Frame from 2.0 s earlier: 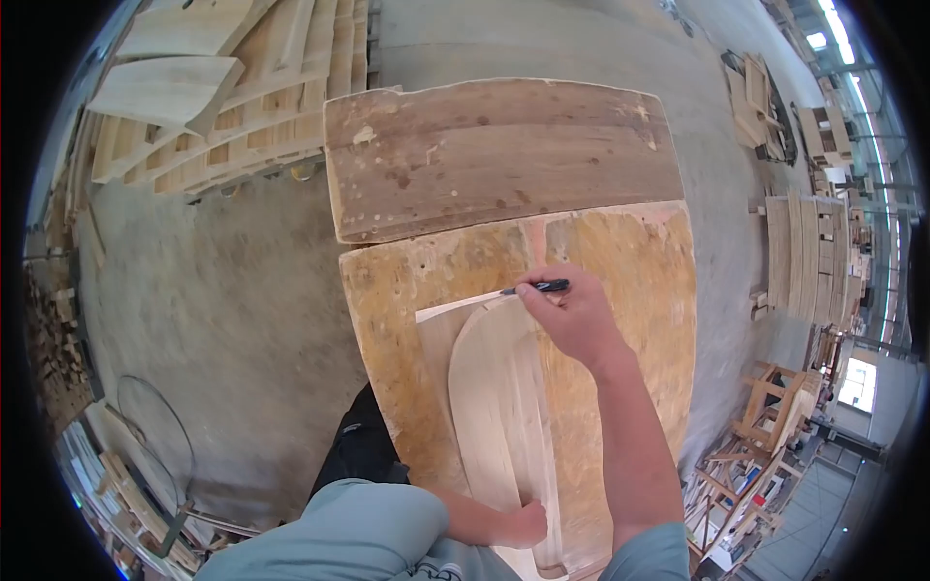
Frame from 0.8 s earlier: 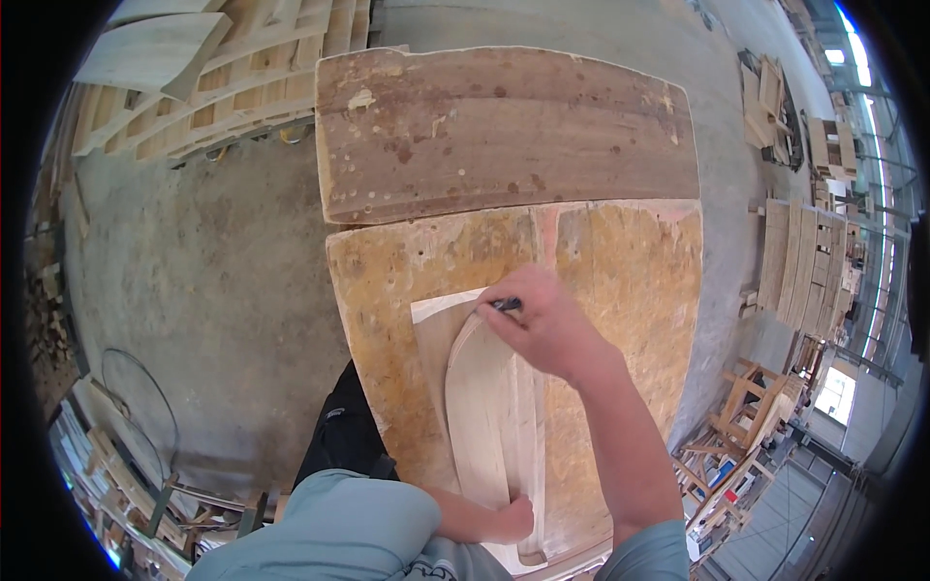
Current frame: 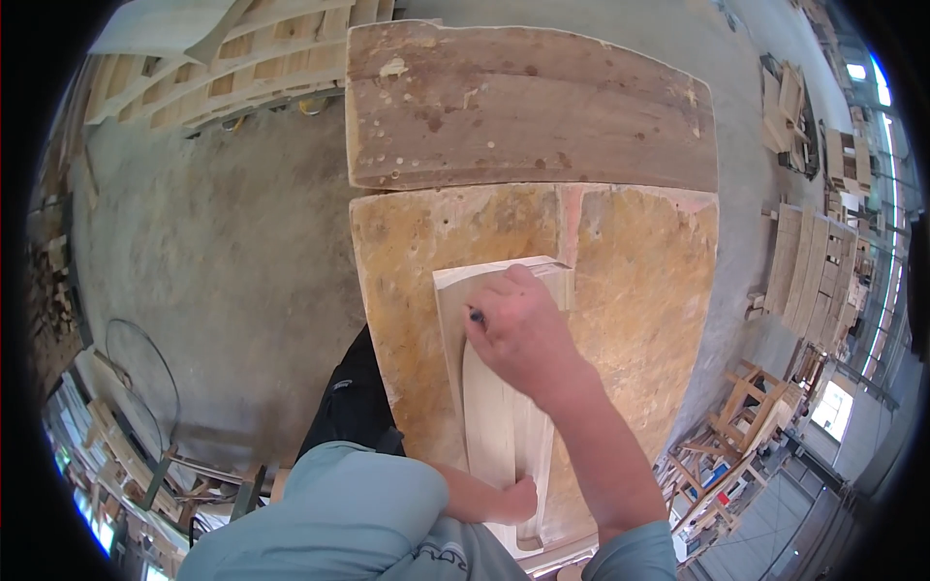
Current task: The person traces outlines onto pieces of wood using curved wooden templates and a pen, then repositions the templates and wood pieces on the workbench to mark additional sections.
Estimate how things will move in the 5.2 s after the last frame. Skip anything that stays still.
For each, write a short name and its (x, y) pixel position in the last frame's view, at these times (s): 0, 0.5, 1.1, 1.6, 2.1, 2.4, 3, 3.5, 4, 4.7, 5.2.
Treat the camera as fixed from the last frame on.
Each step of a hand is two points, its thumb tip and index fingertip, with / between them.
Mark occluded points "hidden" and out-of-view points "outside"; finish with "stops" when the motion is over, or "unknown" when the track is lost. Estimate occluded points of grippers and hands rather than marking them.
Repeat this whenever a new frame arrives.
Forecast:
black marker pen: (477, 315) (503, 324) (492, 387) (495, 424) (496, 437) (488, 456) (572, 454) (561, 372) (575, 320) (533, 475) (508, 518)
curved wooden template: (490, 436) (491, 437) (487, 445) (481, 451) (475, 451) (474, 451) (472, 432) (463, 417) (460, 417) (452, 421) (470, 442)
left hand: (515, 506)/(512, 504) (517, 506)/(517, 505) (522, 505)/(522, 504) (522, 503)/(523, 502) (524, 505)/(525, 504) (526, 506)/(527, 507) (518, 489)/(520, 487) (537, 494)/(540, 487) (531, 500)/(536, 496) (512, 484)/(517, 477) (496, 485)/(490, 473)
right hand: (471, 313)/(474, 309) (488, 323)/(493, 320) (480, 380)/(481, 371) (483, 418)/(483, 409) (484, 430)/(486, 424) (479, 448)/(480, 445) (567, 451)/(566, 445) (556, 373)/(556, 359) (572, 315)/(564, 310) (531, 476)/(532, 467) (495, 520)/(510, 516)

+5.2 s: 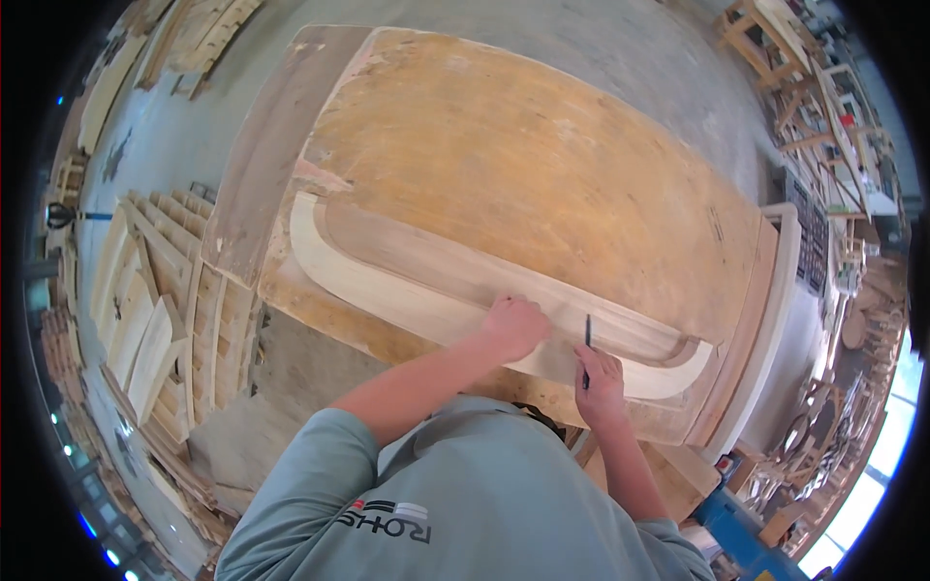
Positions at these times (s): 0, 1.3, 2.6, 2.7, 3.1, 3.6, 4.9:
black marker pen: (587, 352) (448, 294) (679, 356) (680, 356) (688, 344) (723, 336) (553, 419)
curved wooden template: (468, 327) (443, 322) (506, 351) (507, 352) (512, 355) (512, 354) (522, 309)
left hand: (543, 335)/(532, 332) (476, 365)/(466, 323) (438, 350)/(449, 298) (436, 350)/(447, 299) (432, 352)/(447, 299) (432, 352)/(447, 302) (452, 315)/(477, 263)
right hand: (582, 367)/(581, 348) (440, 295)/(438, 290) (675, 360)/(670, 357) (677, 359)/(673, 355) (688, 347)/(687, 348) (717, 332)/(717, 338) (544, 414)/(539, 413)

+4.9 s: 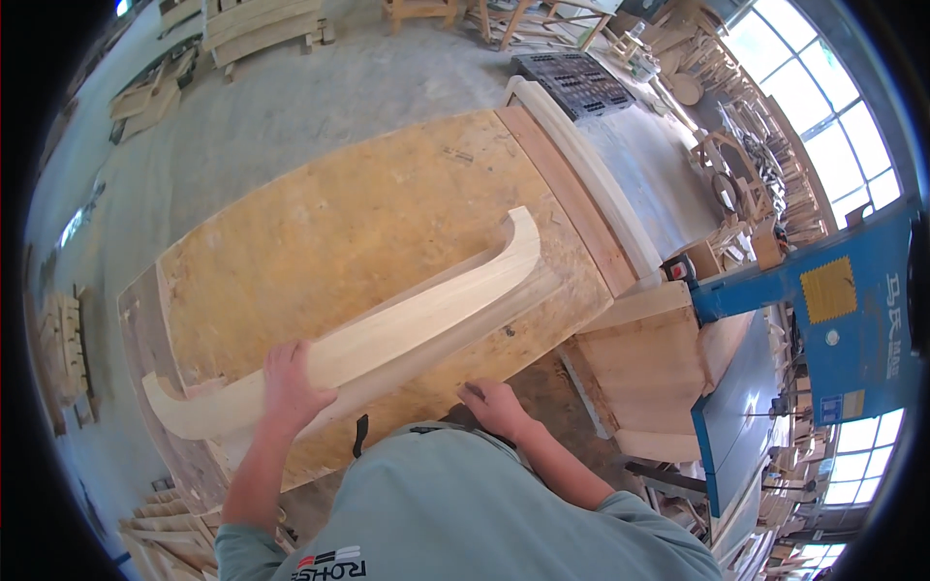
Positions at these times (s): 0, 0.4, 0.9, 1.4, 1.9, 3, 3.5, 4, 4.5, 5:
black marker pen: (474, 389) hidden hidden hidden hidden hidden hidden (457, 336) (414, 252) (421, 250)
curved wooden template: (363, 346) (424, 410) (515, 439) (567, 448) (528, 469) (486, 456) (483, 458) (389, 387) (307, 295) (322, 281)
long curved wooden plank: (388, 369) (388, 369) (388, 369) (374, 331) (367, 370) (383, 397) (381, 405) (381, 405) (381, 405) (376, 422)
left hand: (329, 391)/(309, 346) (383, 453)/(361, 405) (427, 456)/(399, 420) (384, 377)/(372, 371) (402, 400)/(398, 396) (418, 430)/(389, 373) (461, 503)/(436, 479) (389, 497)/(376, 489) (293, 523)/(286, 523) (260, 516)/(268, 498)
right hand: (460, 392)/(464, 396) (493, 376)/(477, 378) (549, 399)/(524, 395) (611, 405)/(585, 398) (596, 392)/(570, 397) (552, 387)/(531, 393) (518, 384)/(494, 386) (461, 279)/(442, 290) (411, 218)/(403, 223) (415, 224)/(411, 228)

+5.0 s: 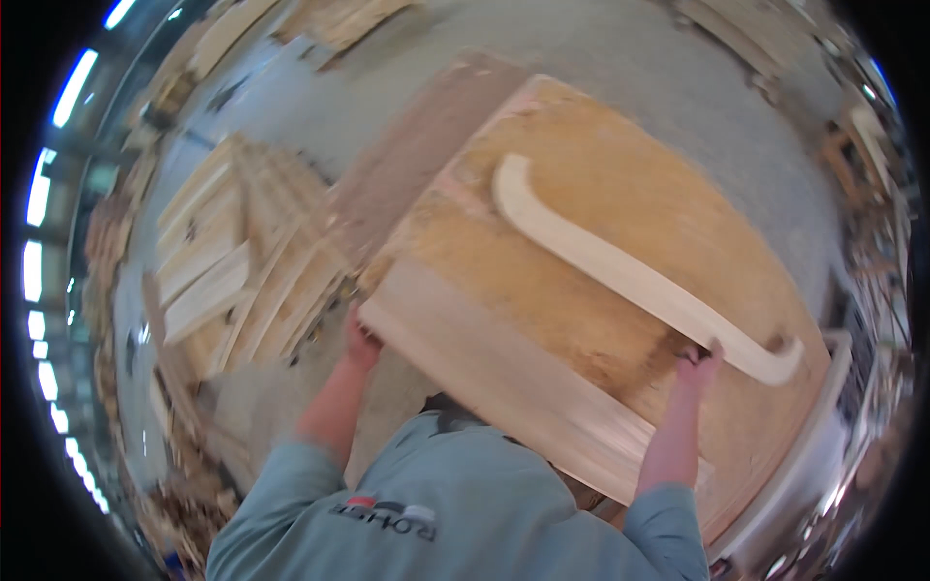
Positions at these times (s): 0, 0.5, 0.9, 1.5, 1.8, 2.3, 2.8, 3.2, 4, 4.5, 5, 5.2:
black marker pen: (695, 354) (674, 354) (701, 484) (687, 512) (733, 483) (739, 438) (721, 442) (664, 476) (725, 509) (678, 500) (662, 504) (656, 500)
curved wooden template: (636, 280) (660, 311) (668, 310) (668, 310) (668, 310) (668, 310) (668, 310) (657, 309) (695, 391) (640, 404) (625, 388) (606, 375)
long curved wooden plank: (516, 385) (540, 397) (559, 401) (551, 387) (568, 372) (559, 351) (553, 365) stops
left hand: (351, 304)/(375, 303) (348, 298)/(377, 289) (379, 288)/(401, 280) (335, 260)/(347, 264) (360, 242)/(361, 236) (393, 220)/(385, 224) (438, 240)/(427, 213) (595, 302)/(618, 259) (516, 305)/(530, 296) (491, 326)/(481, 311) (519, 320)/(507, 306) (516, 322)/(514, 297)
right hand: (715, 337)/(710, 335) (689, 333)/(688, 338) (699, 470)/(694, 474) (687, 503)/(679, 504) (719, 477)/(712, 492) (729, 425)/(723, 441) (714, 431)/(713, 447) (656, 461)/(672, 465) (722, 492)/(737, 494) (696, 483)/(688, 483) (680, 483)/(671, 485) (678, 481)/(670, 483)

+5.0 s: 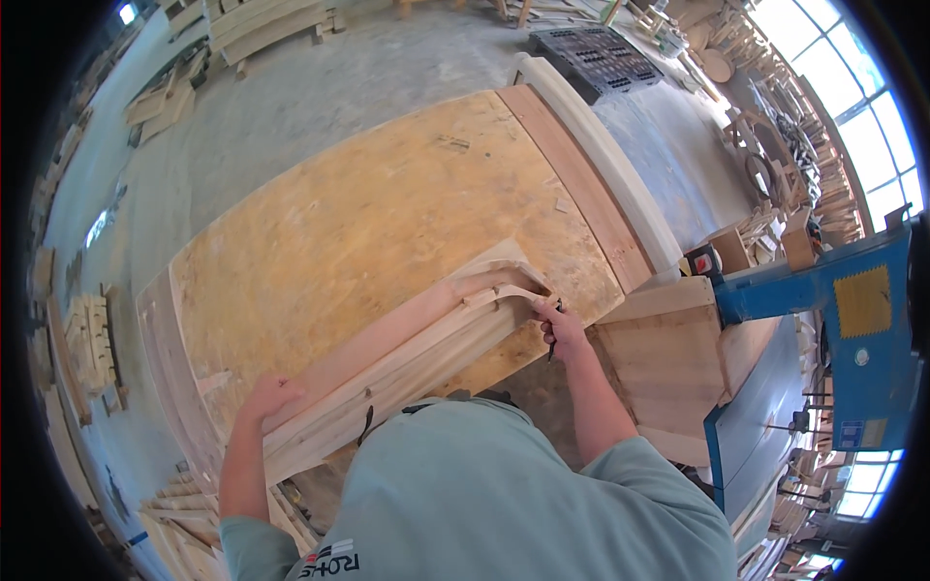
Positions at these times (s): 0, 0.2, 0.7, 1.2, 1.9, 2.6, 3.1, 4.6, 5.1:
black marker pen: (554, 328) (551, 331) (579, 306) (589, 300) (572, 306) (575, 312) (574, 313) (585, 308) (587, 306)
curved wooden template: (378, 338) (365, 348) (337, 365) (334, 368) (365, 352) (371, 352) (363, 359) (352, 375) (366, 362)
left hand: (300, 394)/(291, 396) (301, 397)/(288, 386) (249, 464)/(240, 466) (262, 476)/(269, 485) (253, 486)/(258, 485) (254, 486)/(259, 484) (254, 487)/(258, 483) (268, 491)/(268, 490) (263, 487)/(267, 484)
right hand: (537, 303)/(539, 311) (540, 302)/(541, 310) (559, 280)/(565, 283) (560, 274)/(566, 278) (549, 290)/(550, 298) (552, 296)/(554, 300) (552, 295)/(553, 300) (565, 291)/(568, 297) (562, 296)/(564, 298)

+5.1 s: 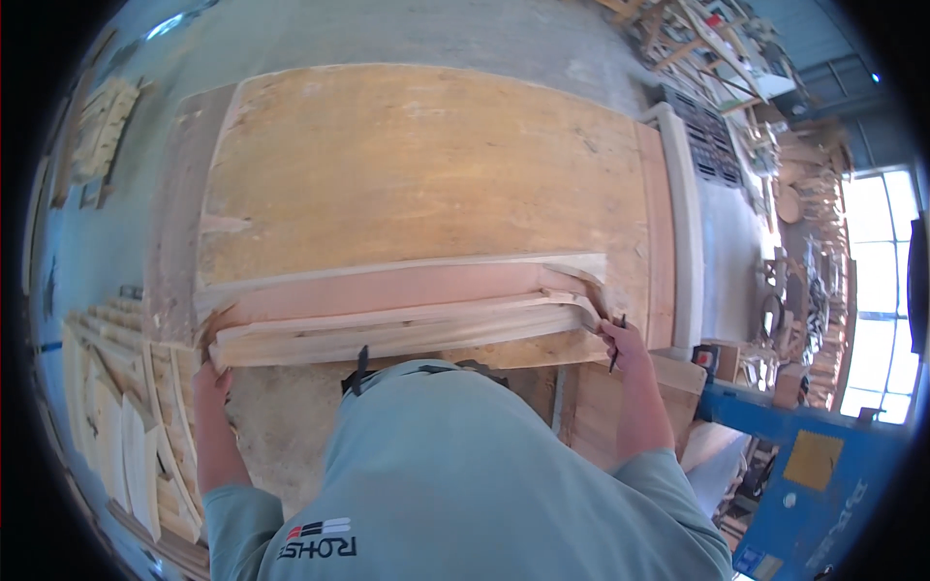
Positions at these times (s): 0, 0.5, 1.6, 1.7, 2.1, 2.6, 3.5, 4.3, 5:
black marker pen: (618, 343) (624, 319) (452, 261) (447, 260) (447, 254) (421, 254) (587, 334) (575, 324) (587, 335)
curved wooden template: (407, 288) (414, 290) (389, 293) (382, 294) (386, 290) (418, 285) (429, 259) (411, 261) (409, 277)
left hand: (211, 358)/(215, 356) (207, 357)/(212, 355) (213, 362)/(216, 361) (212, 365)/(215, 364) (351, 326)/(331, 293) (379, 317)/(372, 269) (368, 304)/(366, 265) (354, 311)/(358, 261) (359, 319)/(352, 267)
right hand: (602, 323)/(603, 326) (600, 322)/(609, 313) (447, 279)/(453, 266) (444, 278)/(451, 266) (442, 277)/(455, 267) (426, 277)/(436, 265) (577, 332)/(575, 324) (571, 325)/(576, 319) (585, 333)/(588, 326)

